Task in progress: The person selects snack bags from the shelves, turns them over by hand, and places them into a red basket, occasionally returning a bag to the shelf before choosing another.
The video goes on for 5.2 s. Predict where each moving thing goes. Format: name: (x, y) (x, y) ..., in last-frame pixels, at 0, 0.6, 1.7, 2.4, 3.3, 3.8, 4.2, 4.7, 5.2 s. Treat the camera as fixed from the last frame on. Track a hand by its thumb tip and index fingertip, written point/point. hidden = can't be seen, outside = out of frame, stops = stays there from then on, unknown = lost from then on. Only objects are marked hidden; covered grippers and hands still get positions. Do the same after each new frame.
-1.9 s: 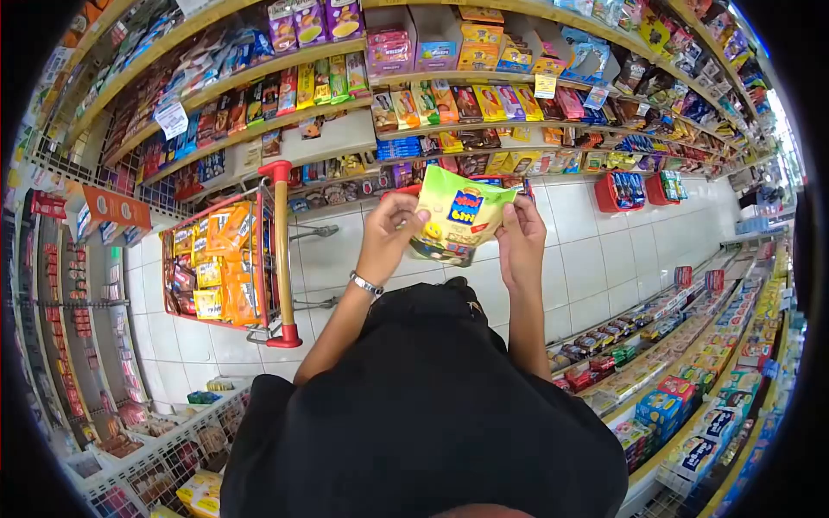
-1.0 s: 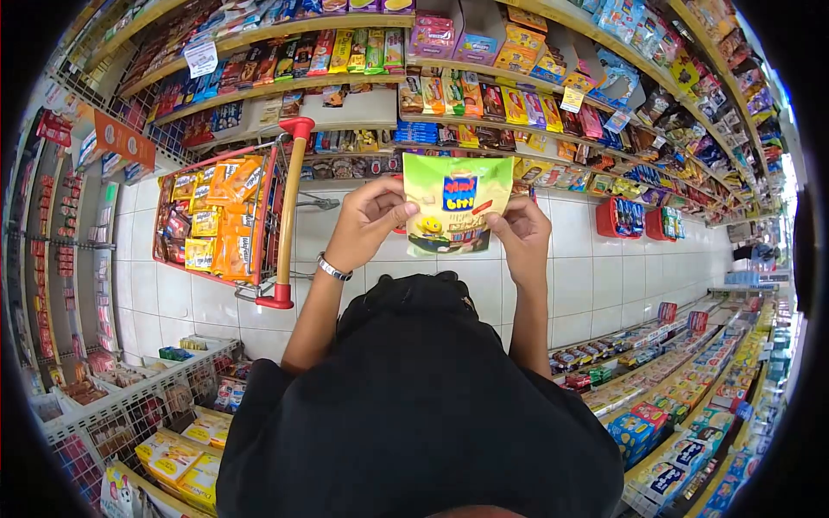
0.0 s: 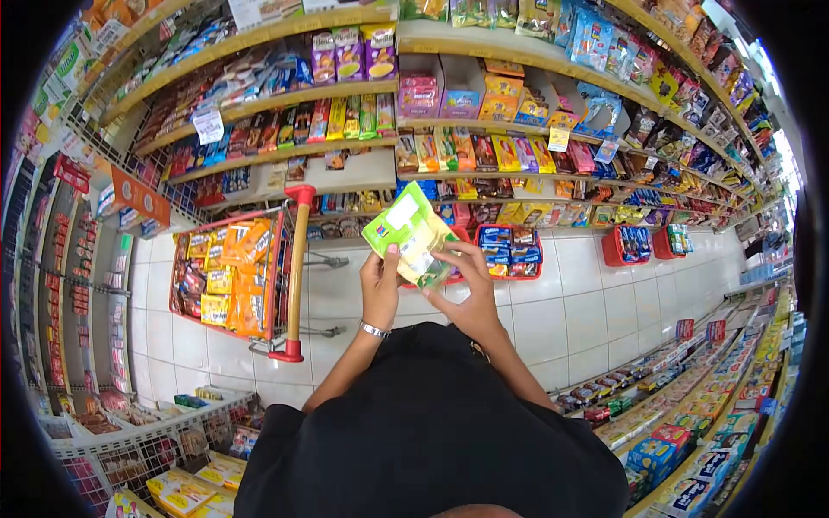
light green Biti snack bag: (412, 234) (525, 203) (541, 14) (539, 13) hidden hidden hidden hidden hidden
left hand: (393, 247)/(404, 245) (493, 234)/(484, 211) (549, 23)/outside (548, 41)/(543, 0) (464, 178)/(461, 179) (447, 312)/(437, 316) (469, 343)/(439, 357) (470, 353)/(457, 369) (471, 345)/(456, 362)
right hand: (430, 289)/(439, 253) (530, 228)/(532, 217) (581, 206)/(585, 191) (561, 322)/(563, 321) (581, 325)/(579, 324) (561, 237)/(558, 231) (480, 253)/(478, 252) (453, 247)/(449, 246) (449, 260)/(449, 256)

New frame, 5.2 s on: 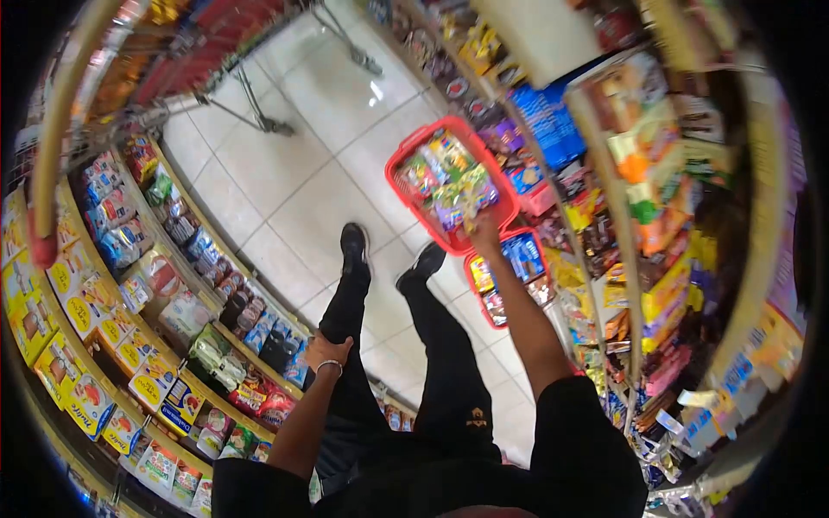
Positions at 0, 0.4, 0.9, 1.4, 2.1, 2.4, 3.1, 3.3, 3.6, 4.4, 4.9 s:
yellow Biti snack bag: (474, 197) (453, 349) outside outside outside outside outside outside outside outside hidden
left hand: (351, 342)/(318, 333) (391, 304)/(404, 283) outside unknown
right hand: (461, 227)/(466, 224) (459, 381)/(460, 369) outside outside unknown

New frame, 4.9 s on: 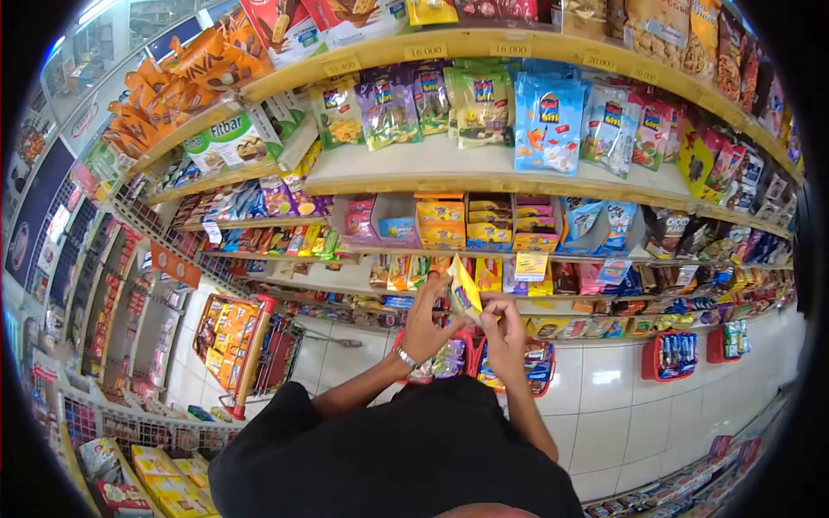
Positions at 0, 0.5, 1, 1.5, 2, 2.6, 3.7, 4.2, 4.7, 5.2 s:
yellow Biti snack bag: (464, 290) (412, 218) (350, 142) (336, 113) (330, 114) (337, 111) hidden hidden hidden (328, 135)
purple Biti snack bag: hidden hidden hidden hidden hidden hidden (389, 351) (411, 360) (390, 349) (284, 359)
left hand: (467, 321)/(447, 278) (433, 245)/(392, 219) (370, 157)/(340, 148) (343, 115)/(318, 117) (338, 116)/(315, 120) (352, 125)/(315, 116) (261, 361)/(256, 360) (245, 366)/(239, 364) (244, 368)/(243, 367) (255, 358)/(243, 349)
right hand: (484, 314)/(486, 312) (545, 320)/(562, 279) (572, 399)/(584, 394) (577, 400)/(589, 394) (573, 416)/(586, 411) (555, 419)/(570, 414) (499, 444)/(502, 439) (455, 382)/(456, 383) (449, 369)/(452, 367) (404, 387)/(400, 382)

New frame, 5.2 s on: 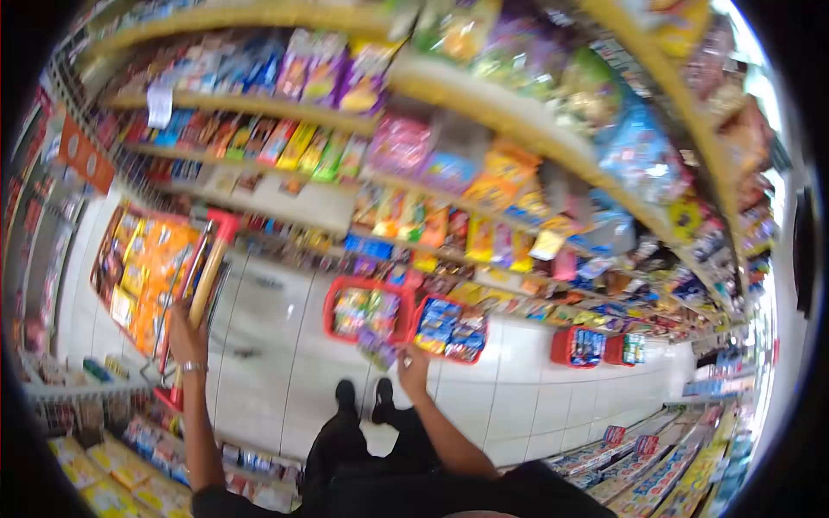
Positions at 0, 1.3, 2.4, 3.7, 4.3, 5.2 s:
purple Biti snack bag: (378, 347) outside outside (526, 464) (588, 442) (625, 233)
left hand: (201, 315)/(182, 299) (408, 416)/(404, 407) (429, 428)/(428, 400) (447, 427)/(438, 395) (514, 414)/(520, 386) (581, 264)/(572, 219)
right hand: (402, 353)/(399, 348) (486, 418)/(493, 408) (509, 424)/(515, 412) (502, 410)/(508, 392) (530, 424)/(530, 412) (573, 287)/(573, 281)

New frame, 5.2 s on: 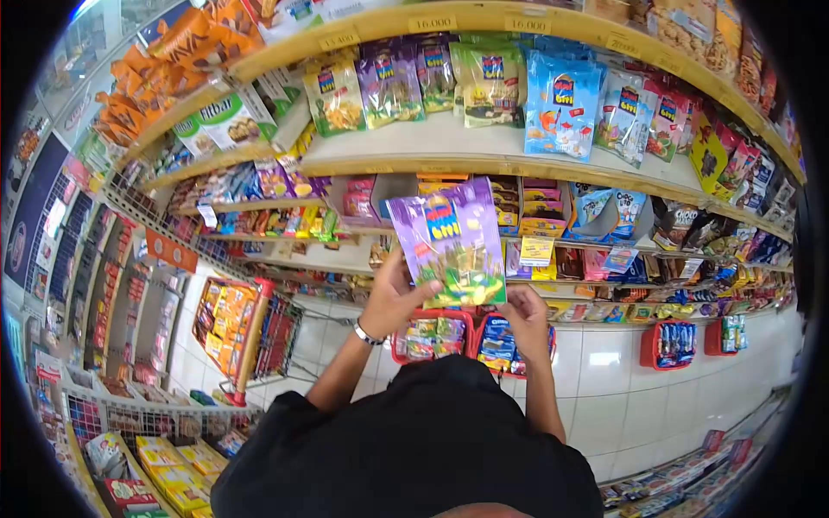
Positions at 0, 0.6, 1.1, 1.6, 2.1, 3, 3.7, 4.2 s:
purple Biti snack bag: (451, 245) (406, 183) (400, 87) (422, 75) (431, 77) stops
left hand: (439, 284)/(428, 240) (419, 201)/(399, 183) (400, 117)/(380, 93) (421, 96)/(392, 63) (437, 107)/(426, 67) (372, 246)/(366, 232) (261, 320)/(257, 314) (223, 312)/(216, 308)
right hand: (501, 302)/(503, 296) (549, 317)/(554, 309) (561, 323)/(567, 315) (562, 335)/(567, 328) (572, 352)/(577, 344) (498, 418)/(505, 415) (429, 387)/(429, 391) (450, 356)/(460, 353)

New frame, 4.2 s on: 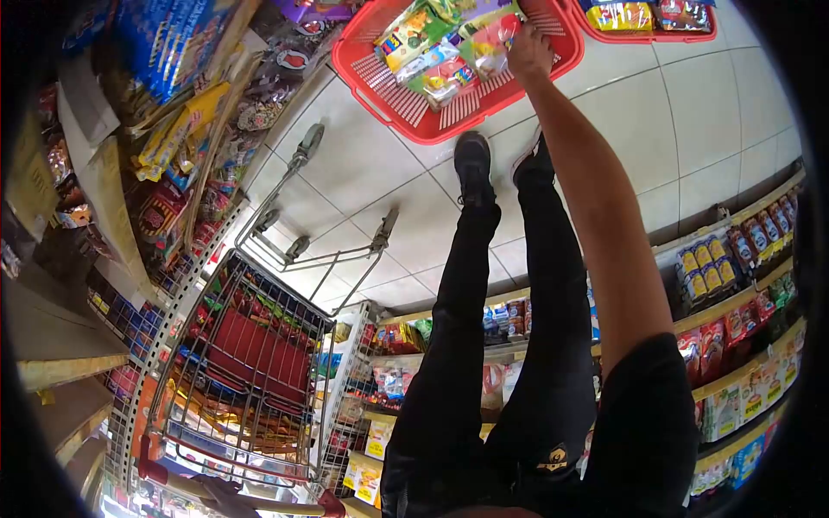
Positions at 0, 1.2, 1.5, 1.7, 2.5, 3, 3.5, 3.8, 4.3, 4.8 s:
right hand: (514, 45)/(527, 26) outside unknown

